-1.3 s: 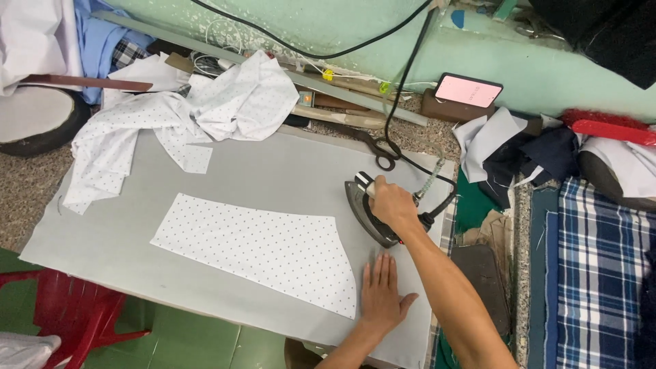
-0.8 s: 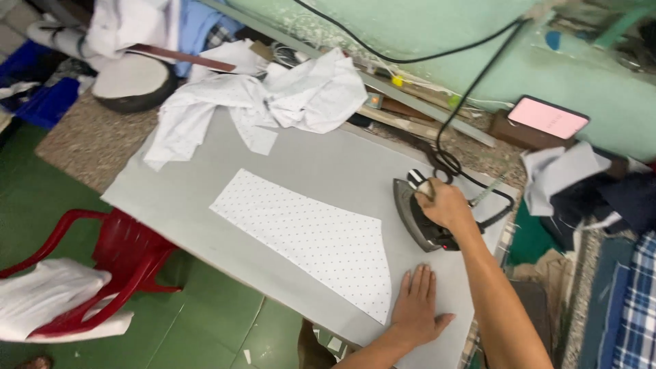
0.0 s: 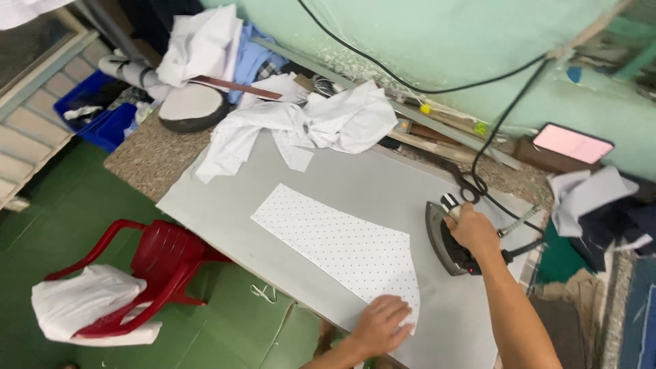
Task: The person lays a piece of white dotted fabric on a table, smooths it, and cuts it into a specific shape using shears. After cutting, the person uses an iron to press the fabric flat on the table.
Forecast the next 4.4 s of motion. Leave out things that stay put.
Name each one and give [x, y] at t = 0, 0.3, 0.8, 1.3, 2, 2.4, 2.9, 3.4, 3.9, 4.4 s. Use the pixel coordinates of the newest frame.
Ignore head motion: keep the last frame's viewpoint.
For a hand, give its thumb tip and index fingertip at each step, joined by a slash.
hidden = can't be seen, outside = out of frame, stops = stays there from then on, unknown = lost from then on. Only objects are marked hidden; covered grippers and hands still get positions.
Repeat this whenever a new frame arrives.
black and silver steam iron: [455, 239] [462, 261] [460, 277] [459, 276] [457, 272] [457, 272] [461, 282] [462, 259] [462, 270] [461, 270]
left hand: [411, 326]/[411, 311] [389, 267]/[388, 259] [401, 278]/[402, 269] [401, 282]/[406, 271] [302, 220]/[295, 215] [306, 237]/[303, 225] [367, 282]/[350, 257] [372, 287]/[354, 263] stops
right hand: [448, 220]/[464, 220] [460, 242]/[475, 248] [461, 262]/[476, 268] [462, 263]/[477, 270] [361, 259]/[369, 263] [438, 253]/[446, 254] [462, 262]/[478, 266] [451, 234]/[467, 232] [457, 247]/[472, 244] [457, 245]/[472, 249]

